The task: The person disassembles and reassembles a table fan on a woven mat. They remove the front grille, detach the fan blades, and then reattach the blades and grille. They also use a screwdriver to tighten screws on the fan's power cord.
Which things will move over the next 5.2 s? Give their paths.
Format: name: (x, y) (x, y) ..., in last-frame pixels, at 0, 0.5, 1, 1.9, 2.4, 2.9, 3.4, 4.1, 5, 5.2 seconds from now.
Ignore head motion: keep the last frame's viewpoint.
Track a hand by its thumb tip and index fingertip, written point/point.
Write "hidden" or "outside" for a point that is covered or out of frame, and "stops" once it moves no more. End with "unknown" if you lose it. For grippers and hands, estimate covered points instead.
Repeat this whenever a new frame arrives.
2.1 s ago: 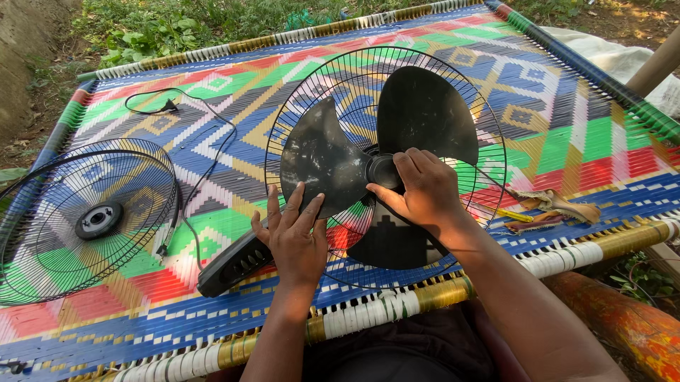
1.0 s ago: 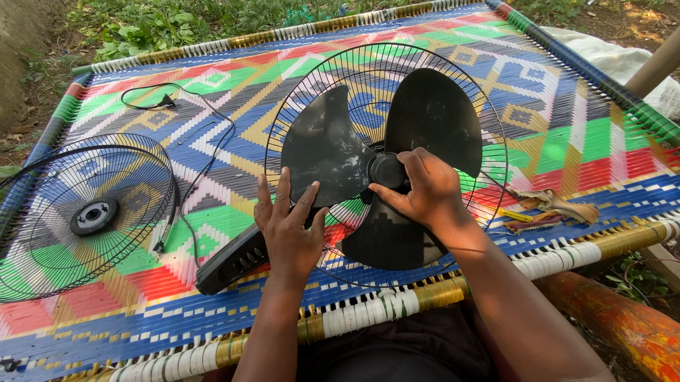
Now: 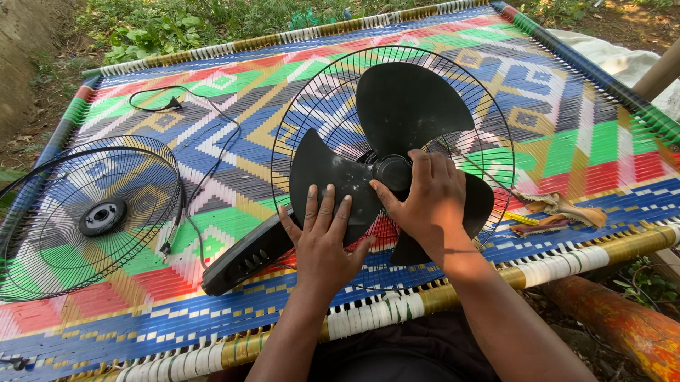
left hand: (371, 239)/(348, 200) (359, 235)/(348, 203) (358, 234)/(348, 205) (348, 239)/(336, 207) (351, 225)/(331, 203) (342, 222)/(322, 205) (341, 224)/(323, 207) (359, 232)/(332, 207) (378, 244)/(350, 204) (380, 248)/(356, 209)
right hand: (374, 183)/(411, 155) (373, 185)/(402, 158) (375, 188)/(399, 159) (377, 187)/(401, 157) (380, 189)/(403, 156) (379, 192)/(414, 178) (379, 191)/(404, 159) (388, 196)/(392, 153) (378, 190)/(415, 181) (377, 189)/(417, 180)

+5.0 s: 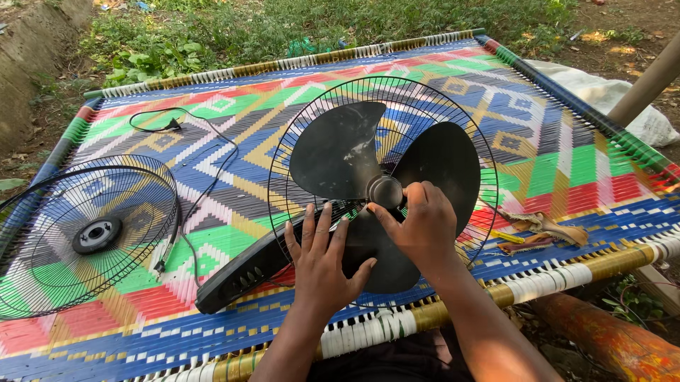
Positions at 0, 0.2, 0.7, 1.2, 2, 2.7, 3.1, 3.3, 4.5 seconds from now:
left hand: (372, 260)/(344, 221) (373, 264)/(350, 226) (377, 269)/(335, 215) (363, 254)/(344, 226) (359, 249)/(328, 221) (322, 231)/(302, 221) (337, 238)/(329, 232) (346, 245)/(340, 237) (348, 247)/(332, 233)
right hand: (372, 208)/(407, 199) (371, 207)/(408, 199) (375, 208)/(396, 181) (370, 209)/(401, 181) (374, 206)/(396, 179) (381, 220)/(404, 186) (384, 221)/(408, 200) (383, 221)/(409, 206) (368, 235)/(382, 213)

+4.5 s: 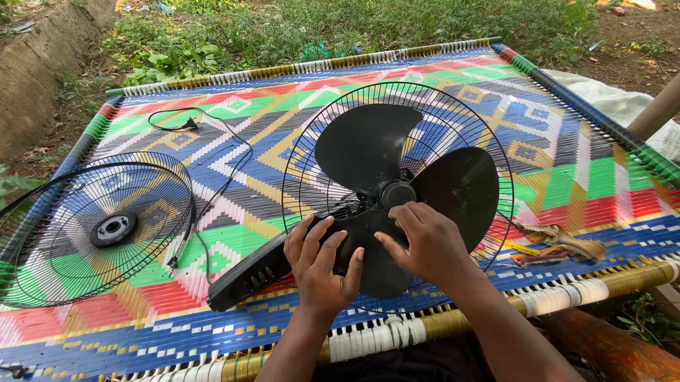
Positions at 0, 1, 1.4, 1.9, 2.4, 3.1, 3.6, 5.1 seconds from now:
black table fan body with rear grille: (385, 199) (379, 192) (370, 179) (363, 175) (369, 179) (379, 195) (387, 199) (387, 199)
black three-blade fan propeller: (397, 196) (389, 188) (376, 168) (369, 156) (374, 167) (391, 192) (391, 195) (398, 197)
left hand: (359, 250)/(343, 235) (349, 245)/(333, 232) (346, 241)/(330, 227) (309, 228)/(268, 218) (296, 224)/(298, 221) (319, 223)/(277, 216) (300, 217)/(266, 209) (167, 259)/(162, 258)
right hand: (379, 238)/(393, 217) (386, 207)/(394, 178) (372, 183)/(378, 155) (363, 171)/(367, 143) (369, 180)/(373, 151) (380, 225)/(399, 184) (382, 235)/(400, 191) (378, 248)/(392, 199)

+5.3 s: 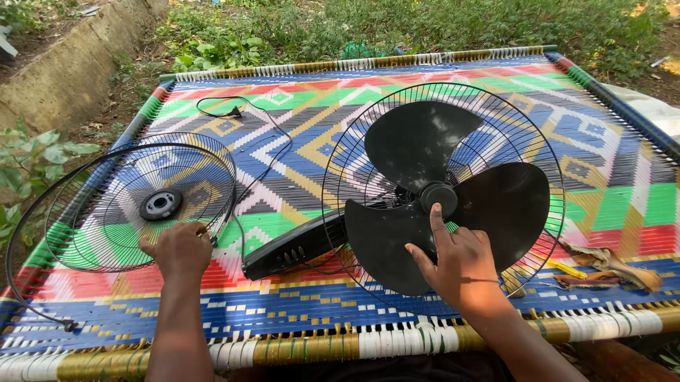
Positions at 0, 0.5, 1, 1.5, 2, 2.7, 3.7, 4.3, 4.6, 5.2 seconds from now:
front wire grille with black logo disc: (160, 204) (167, 198) (182, 148) (171, 66) (270, 112) (441, 132) (481, 212) (475, 212) (471, 201) (463, 201)
left hand: (206, 234)/(202, 231) (189, 214)/(184, 215) (98, 198)/(90, 198) (25, 234)/(47, 244) (109, 195)/(126, 211) (281, 210)/(291, 220) (360, 249)/(330, 221) (379, 249)/(342, 254) (380, 248)/(344, 249) (381, 249)/(325, 241)
right hand: (409, 249)/(436, 205) (406, 253)/(435, 208) (412, 251)/(438, 203) (412, 250)/(436, 203) (413, 255)/(438, 205) (549, 242)/(557, 171) (585, 193)/(620, 154) (561, 186)/(587, 159) (553, 169)/(572, 148) (539, 167)/(561, 151)

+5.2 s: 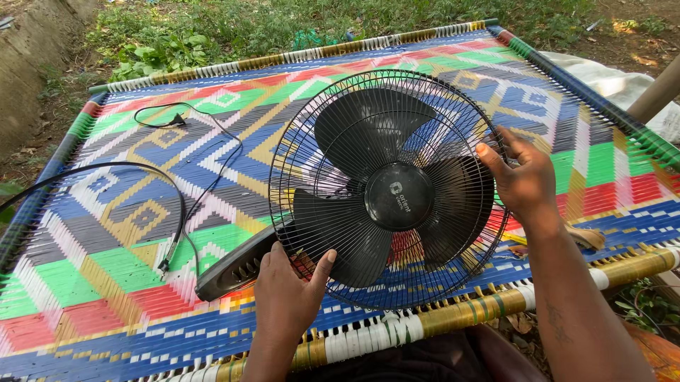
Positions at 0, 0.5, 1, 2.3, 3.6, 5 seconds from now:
black table fan body with rear grille: (384, 192) (382, 192) (383, 193) (375, 174) (377, 185) (374, 191)
black three-blade fan propeller: (393, 191) (393, 191) (393, 191) (377, 168) (382, 184) (377, 192)
front wire grille with black logo disc: (398, 196) (393, 194) (392, 195) (377, 167) (383, 188) (377, 195)
left hand: (335, 251)/(279, 248) (328, 251)/(282, 247) (326, 252)/(268, 230) (311, 223)/(262, 206) (310, 219)/(266, 201) (158, 264)/(146, 252)
right hand: (479, 150)/(500, 132) (471, 145)/(498, 124) (471, 146)/(499, 126) (451, 123)/(476, 108) (469, 163)/(492, 148) (496, 158)/(535, 137)

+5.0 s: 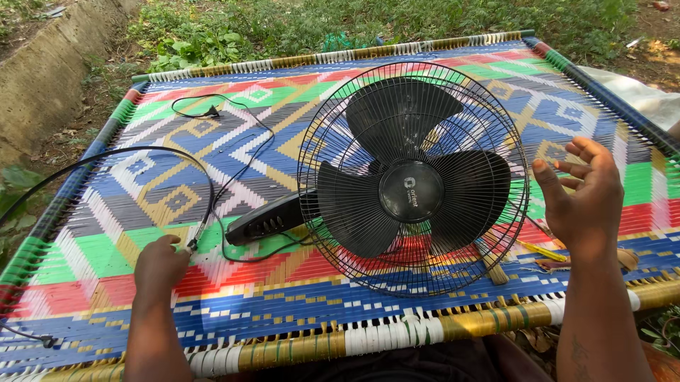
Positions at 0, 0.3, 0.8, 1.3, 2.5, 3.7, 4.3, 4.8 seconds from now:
black plastic grille clamp ring: (115, 151) (104, 155) (113, 121) outside (494, 98) (475, 120) (472, 118) (470, 132)
left hand: (189, 248)/(178, 236) (202, 250)/(195, 242) (204, 215)/(192, 205) (375, 262)/(376, 238) (382, 284)/(370, 239) (397, 295)/(382, 282) (399, 297)/(383, 284) (381, 265)/(376, 256)
right hand: (533, 163)/(576, 144) (522, 171)/(569, 147) (489, 185)/(525, 151) (403, 275)/(409, 212) (405, 295)/(382, 250) (401, 263)/(406, 251) (402, 266)/(405, 255) (406, 258)/(403, 230)

